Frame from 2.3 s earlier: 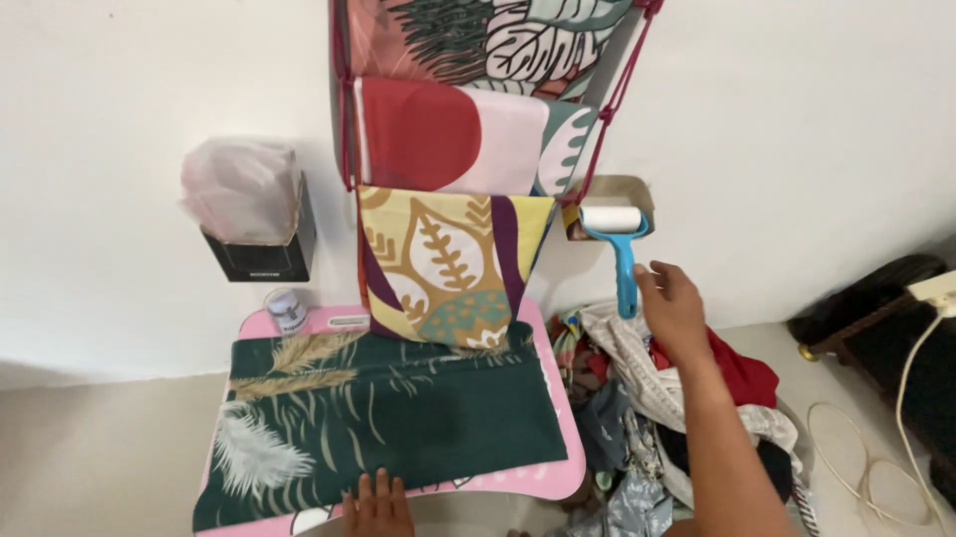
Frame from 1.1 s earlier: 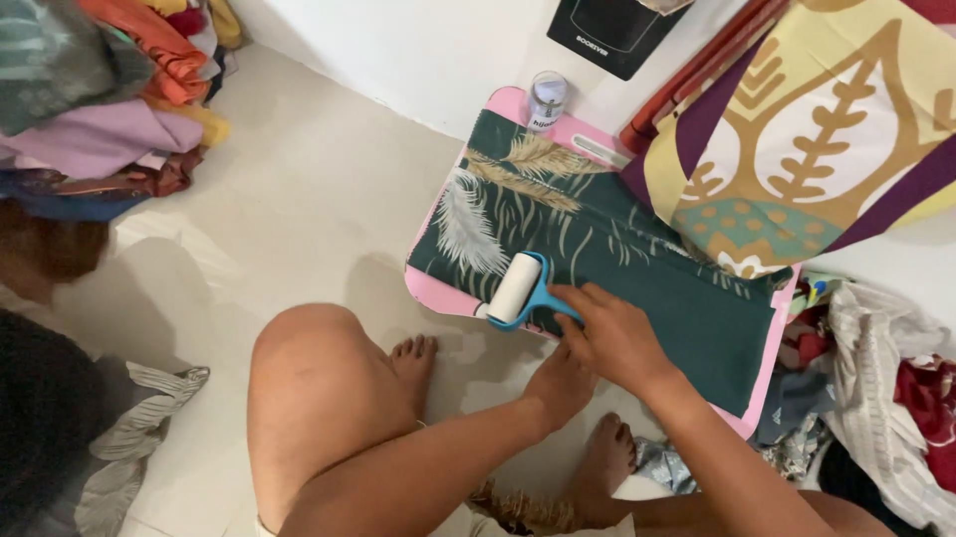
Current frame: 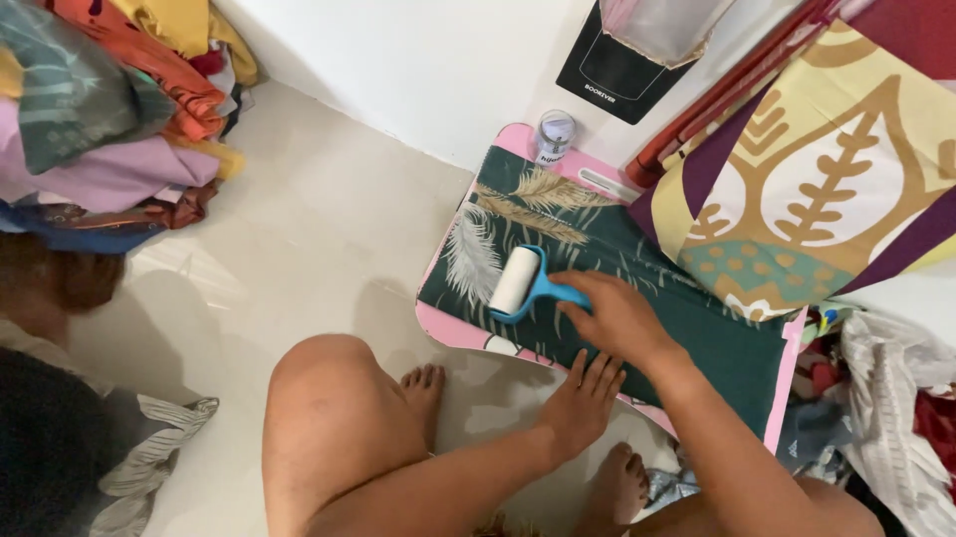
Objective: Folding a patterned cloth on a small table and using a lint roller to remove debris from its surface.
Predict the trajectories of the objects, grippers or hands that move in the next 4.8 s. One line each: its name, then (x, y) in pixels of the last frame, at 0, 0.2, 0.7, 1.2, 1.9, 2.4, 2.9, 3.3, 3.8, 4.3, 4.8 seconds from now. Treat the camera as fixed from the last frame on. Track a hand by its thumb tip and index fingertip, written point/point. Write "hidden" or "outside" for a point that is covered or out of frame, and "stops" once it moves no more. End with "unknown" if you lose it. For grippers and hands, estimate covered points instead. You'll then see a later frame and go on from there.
blue lint roller: (527, 285) (478, 260) (563, 326) (467, 288) (617, 345) (721, 418) (672, 384) (739, 418) (712, 398) (718, 415) (706, 360)
left hand: (604, 405)/(618, 369) (600, 406)/(616, 371) (602, 408)/(617, 373) (601, 409)/(621, 374) (555, 399)/(559, 336) (547, 401)/(558, 339) (584, 362)/(582, 313) (585, 358)/(577, 307) (588, 360)/(581, 310) (587, 361)/(580, 310) (589, 350)/(606, 291)
right hand: (570, 310)/(554, 280) (516, 286)/(506, 257) (610, 359)/(593, 322) (502, 314)/(490, 284) (653, 364)/(652, 344) (771, 450)/(766, 432) (706, 399)/(706, 387) (779, 442)/(781, 430) (750, 421)/(748, 403) (754, 434)/(757, 430) (740, 376)/(745, 371)

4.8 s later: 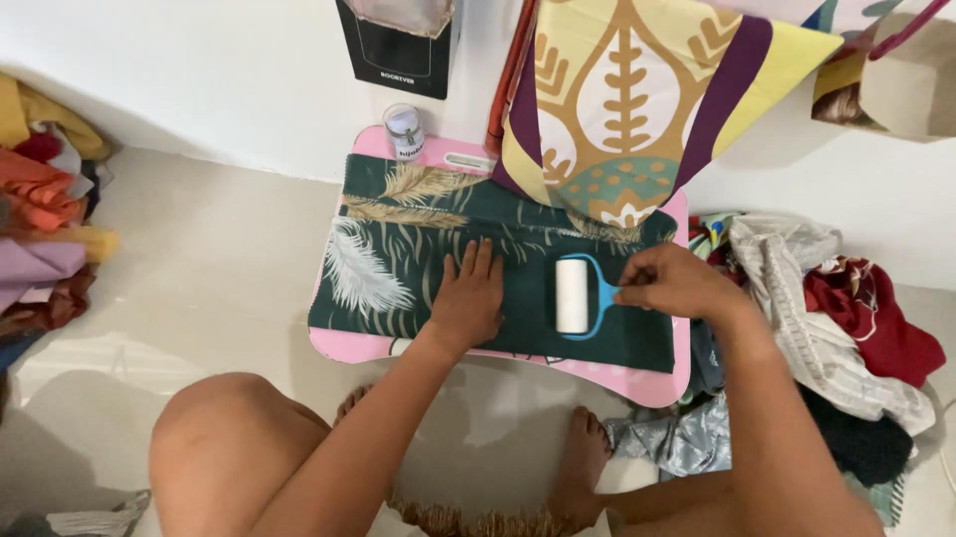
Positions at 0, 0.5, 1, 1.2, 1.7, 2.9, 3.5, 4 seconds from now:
blue lint roller: (584, 295) (556, 266) (646, 278) (564, 281) (685, 320) (503, 254) (342, 230) (433, 295)
left hand: (494, 317)/(495, 257) (488, 332)/(498, 252) (489, 331)/(498, 252) (490, 329)/(498, 250) (495, 330)/(498, 249) (572, 321)/(559, 278) (574, 301)/(576, 266) (574, 292)/(570, 254)
right hand: (619, 300)/(627, 295) (583, 266)/(592, 263) (683, 283)/(683, 277) (595, 284)/(597, 276) (722, 327)/(729, 322) (537, 268)/(521, 244) (375, 238)/(365, 218) (466, 309)/(455, 286)

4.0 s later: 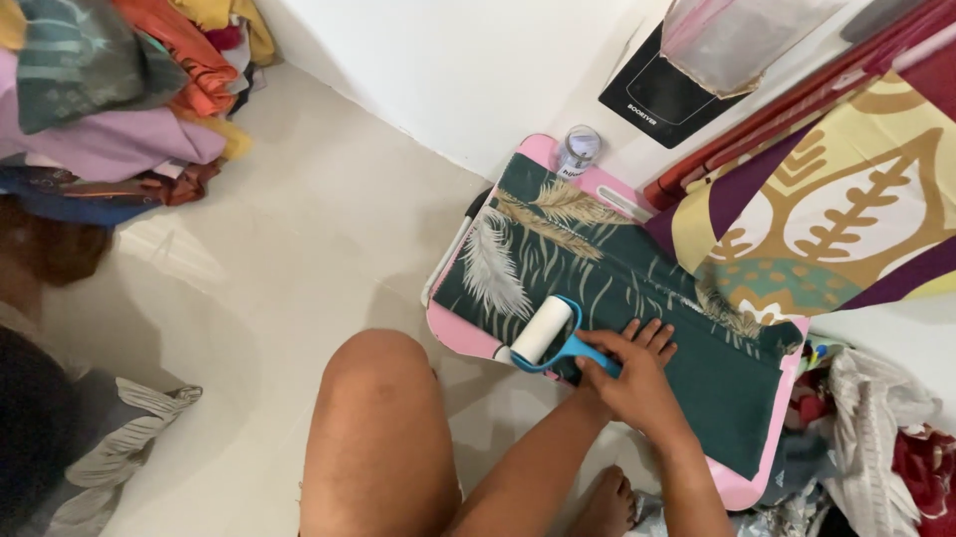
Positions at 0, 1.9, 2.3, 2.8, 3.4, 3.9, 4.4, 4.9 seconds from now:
blue lint roller: (553, 336) (517, 324) (474, 291) (717, 363) (651, 410) (770, 482) (658, 409) (759, 452)
left hand: (659, 377)/(672, 340) (673, 414)/(680, 353) (674, 403)/(676, 349) (618, 350)/(627, 313) (575, 346)/(580, 304) stops
right hand: (582, 363)/(577, 335) (543, 347)/(536, 330) (507, 309)/(500, 286) (753, 390)/(756, 370) (681, 437)/(678, 421) (809, 511)/(805, 492) (687, 435)/(687, 421) (790, 473)/(793, 460)

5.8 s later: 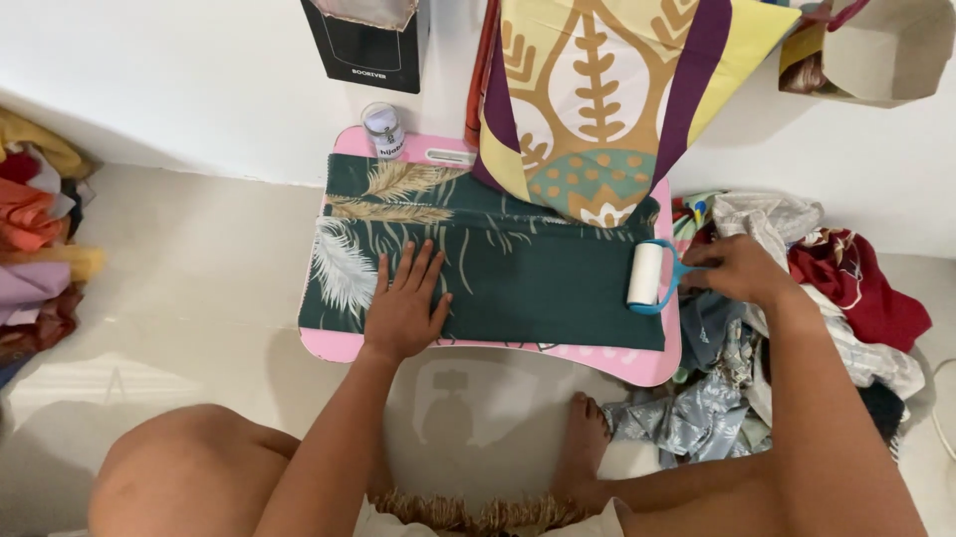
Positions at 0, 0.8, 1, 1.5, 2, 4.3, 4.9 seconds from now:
blue lint roller: (657, 274) (655, 313) (673, 316) (636, 262) (473, 258) (346, 281) (437, 264)
left hand: (448, 296)/(439, 252) (449, 297)/(438, 252) (451, 296)/(440, 251) (506, 320)/(480, 261) (560, 368)/(544, 289) (549, 304)/(555, 274) (557, 315)/(551, 292)
right hand: (688, 282)/(688, 267) (687, 322)/(684, 304) (712, 325)/(706, 307) (674, 280)/(673, 255) (496, 259)/(491, 250) (375, 293)/(370, 278) (459, 275)/(459, 261)

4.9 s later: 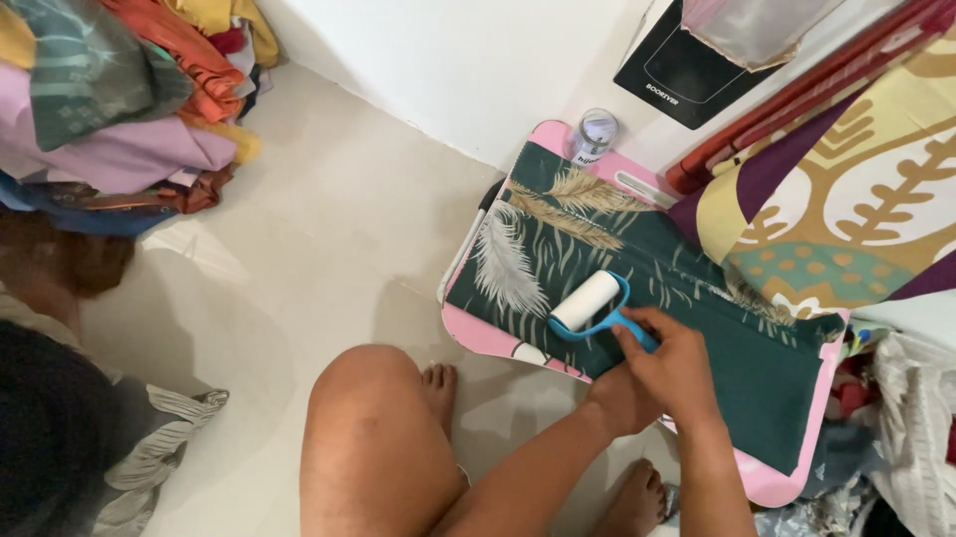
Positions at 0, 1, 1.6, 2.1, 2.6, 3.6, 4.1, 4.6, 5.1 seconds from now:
blue lint roller: (596, 307) (539, 319) (697, 299) (758, 371) (741, 387) (794, 391) (825, 411) (689, 362) (692, 364)
left hand: (663, 393)/(667, 368) (668, 393)/(690, 360) (620, 334)/(625, 294) (618, 326)/(620, 283) (619, 328)/(620, 284) (620, 326)/(620, 281) (620, 327)/(621, 281) (618, 326)/(621, 281) (513, 234)/(521, 211)
right hand: (617, 330)/(622, 315) (569, 342)/(561, 324) (724, 326)/(726, 304) (795, 389)/(793, 376) (780, 410)/(777, 394) (828, 417)/(829, 401) (859, 431)/(862, 415) (720, 371)/(719, 361) (725, 377)/(725, 367)

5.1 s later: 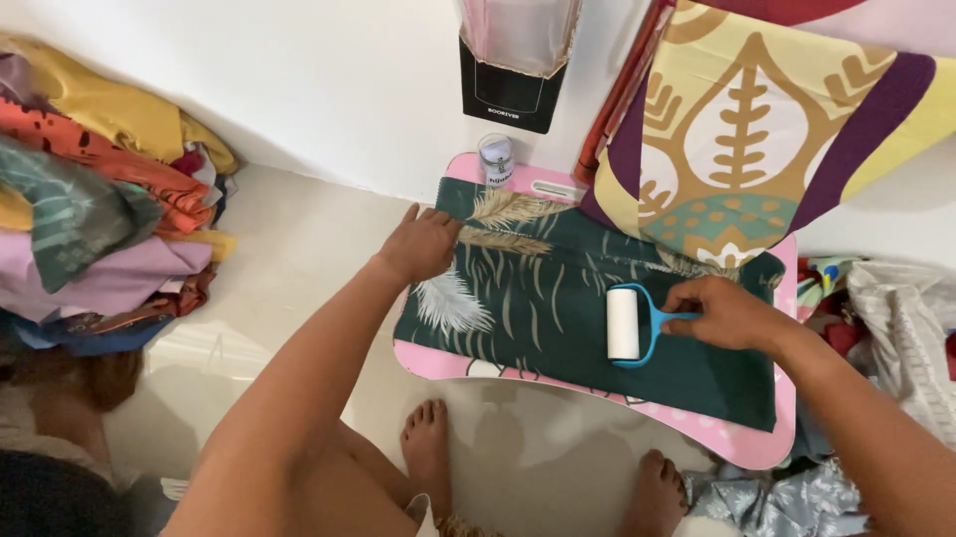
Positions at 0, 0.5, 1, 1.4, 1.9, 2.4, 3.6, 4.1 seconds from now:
blue lint roller: (636, 324) (635, 321) (636, 322) (637, 323) (637, 321) (638, 323) (564, 353) (743, 400)
left hand: (452, 249)/(457, 226) (435, 247)/(442, 237) (431, 238)/(435, 232) (427, 237)/(436, 233) (427, 237)/(432, 231) (486, 276)/(485, 257) (473, 294)/(462, 239) (469, 342)/(470, 292)
right hand: (667, 327)/(667, 319) (673, 330)/(669, 325) (673, 331)/(672, 326) (674, 332)/(672, 328) (674, 332)/(673, 329) (674, 332)/(673, 329) (594, 368)/(595, 353) (780, 417)/(782, 404)

